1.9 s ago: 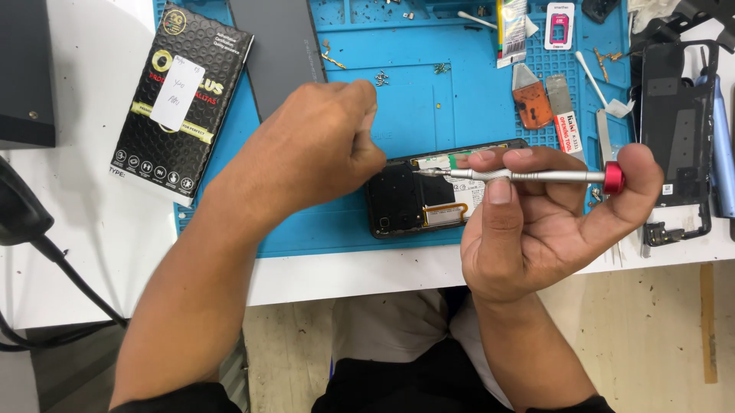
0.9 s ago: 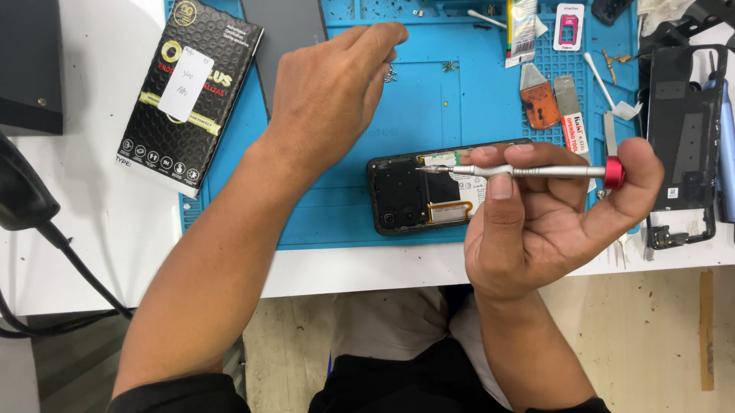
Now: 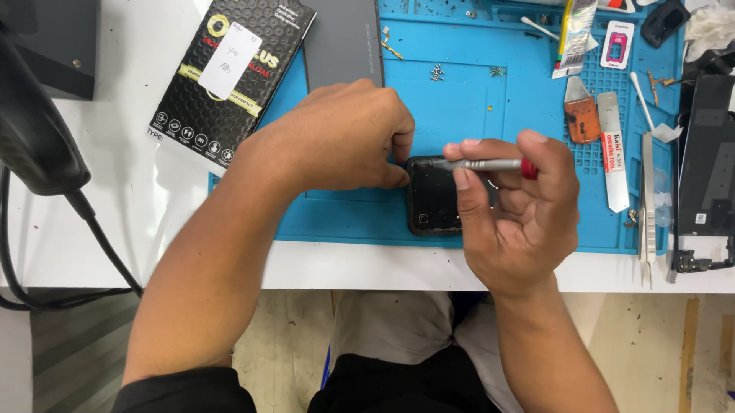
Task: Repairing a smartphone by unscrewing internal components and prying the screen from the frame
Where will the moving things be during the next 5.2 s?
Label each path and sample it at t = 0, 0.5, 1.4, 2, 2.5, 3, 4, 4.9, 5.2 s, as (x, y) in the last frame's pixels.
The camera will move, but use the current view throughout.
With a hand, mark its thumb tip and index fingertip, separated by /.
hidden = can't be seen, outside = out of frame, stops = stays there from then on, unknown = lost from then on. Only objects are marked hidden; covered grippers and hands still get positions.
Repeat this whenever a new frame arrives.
silver precision screwdriver with red cap: (487, 165) (441, 141) (464, 132) (472, 127) (466, 133) (445, 150) (469, 130) (486, 129) (508, 118)
left hand: (397, 179)/(391, 168) (395, 179)/(386, 167) (405, 181)/(397, 165) (404, 182)/(405, 159) (398, 165)/(411, 167) (400, 163)/(409, 167) (395, 171)/(406, 167) (398, 169)/(403, 166) (397, 167)/(399, 169)
right hand: (467, 172)/(524, 139) (434, 150)/(438, 117) (437, 150)/(468, 103) (461, 141)/(477, 94) (445, 157)/(475, 98) (429, 165)/(453, 134) (459, 144)/(478, 94) (472, 145)/(513, 82) (495, 132)/(550, 66)

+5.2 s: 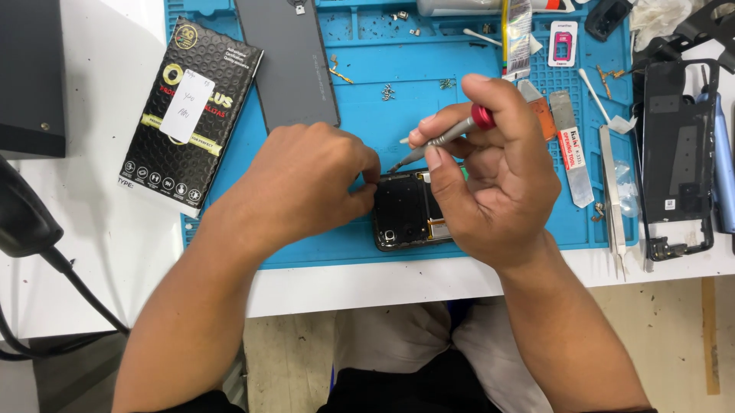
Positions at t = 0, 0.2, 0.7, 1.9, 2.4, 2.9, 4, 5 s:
silver precision screwdriver with red cap: (443, 138) (436, 140) (434, 147) (407, 170) (439, 153) (443, 148) (424, 147) (410, 154)
left hand: (360, 188)/(364, 188) (365, 183)/(348, 189) (369, 184)/(355, 183) (344, 156)/(338, 142) (376, 91)/(378, 87) (364, 95)/(391, 82) (365, 139)/(385, 126) (384, 147)/(372, 140)
right hand: (435, 151)/(471, 87) (427, 154)/(451, 90) (424, 159)/(443, 104) (400, 175)/(404, 149) (446, 143)/(454, 110) (445, 143)/(453, 103) (403, 163)/(424, 115) (398, 166)/(401, 127)

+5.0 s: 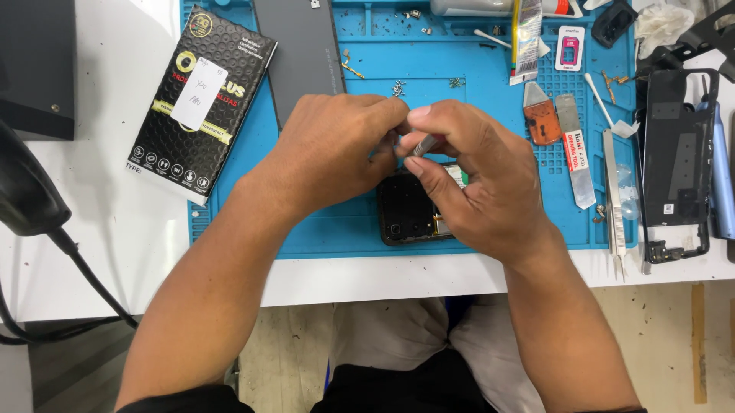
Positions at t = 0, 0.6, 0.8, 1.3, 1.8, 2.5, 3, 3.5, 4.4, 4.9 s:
left hand: (394, 141)/(383, 135) (383, 145)/(383, 137) (383, 145)/(385, 137) (387, 148)/(384, 140) (392, 147)/(389, 139) (373, 147)/(383, 135) (383, 150)/(394, 140) (382, 179)/(389, 163) (379, 181)/(386, 171) (380, 181)/(379, 171)
right hand: (411, 158)/(417, 119) (404, 164)/(419, 121) (411, 155)/(421, 119) (409, 157)/(416, 123) (402, 156)/(405, 123) (407, 162)/(418, 114) (406, 156)/(425, 111) (429, 156)/(436, 107) (418, 166)/(434, 110) (426, 158)/(440, 111)

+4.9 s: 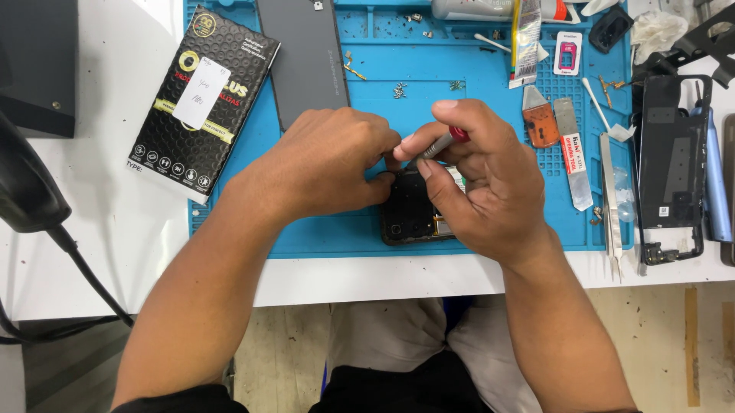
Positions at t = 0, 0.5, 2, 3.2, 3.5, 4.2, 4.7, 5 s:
silver precision screwdriver with red cap: (438, 146) (449, 142) (709, 154) (593, 204) (595, 205) (598, 202) (605, 205) (611, 215)
black smartphone with back removed: (434, 205) (434, 205) (486, 200) (502, 155) (499, 155) (493, 158) (508, 157) (524, 199)
left hand: (380, 182)/(379, 172) (392, 181)/(388, 170) (442, 250)/(450, 160) (434, 213)/(443, 112) (435, 212)/(441, 108) (435, 209)/(444, 109) (436, 218)/(448, 112) (441, 255)/(466, 154)
right hand: (427, 160)/(442, 113) (436, 156)/(465, 105) (723, 149)/outside (593, 220)/(608, 178) (590, 219)/(604, 172) (589, 220)/(612, 174) (596, 225)/(618, 198) (577, 231)/(574, 218)

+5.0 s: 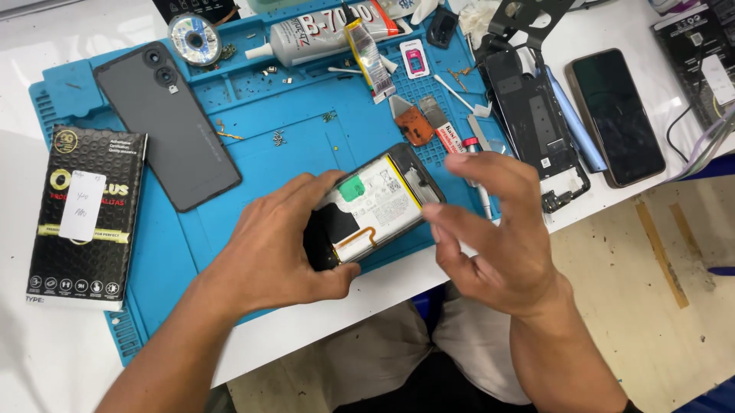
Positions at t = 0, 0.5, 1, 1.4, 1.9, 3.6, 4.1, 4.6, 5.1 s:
black smartphone with back removed: (370, 211) (350, 255) (329, 194) (316, 216) (306, 209) (307, 202) (299, 209) (305, 206) (301, 210)
left hand: (351, 275)/(347, 176) (315, 253)/(372, 215) (350, 223)/(329, 240) (334, 231)/(349, 217) (317, 211)/(327, 204) (320, 202)/(328, 189) (313, 209)/(305, 209) (319, 206)/(315, 205) (310, 214)/(322, 195)
right hand: (444, 216)/(429, 209) (417, 234)/(395, 235) (377, 246)/(381, 241) (351, 287)/(346, 256) (341, 316)/(332, 256) unknown

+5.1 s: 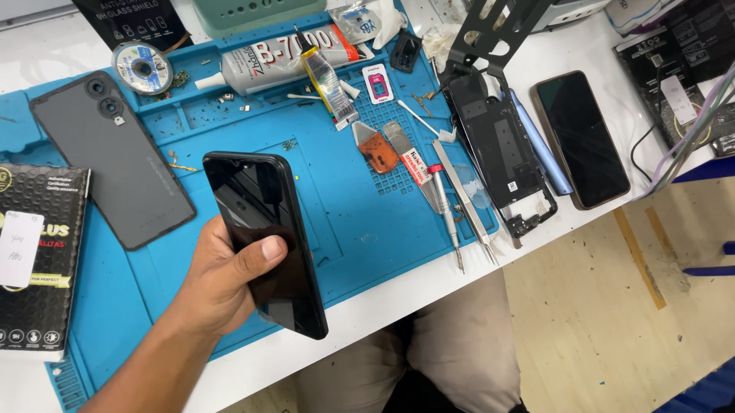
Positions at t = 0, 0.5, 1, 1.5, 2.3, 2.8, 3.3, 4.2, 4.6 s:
black smartphone with back removed: (268, 240) (264, 240) (269, 236) (268, 237) (283, 252) (284, 257) (284, 257) (288, 255) (289, 247)
left hand: (278, 244)/(291, 223) (272, 243)/(287, 223) (280, 244)/(293, 219) (279, 241)/(277, 227) (288, 254)/(291, 243) (289, 261)/(305, 244) (293, 262)/(296, 254) (301, 257)/(285, 260) (304, 242)/(304, 238)
right hand: (647, 118)/(637, 103) (663, 127)/(653, 114) unknown

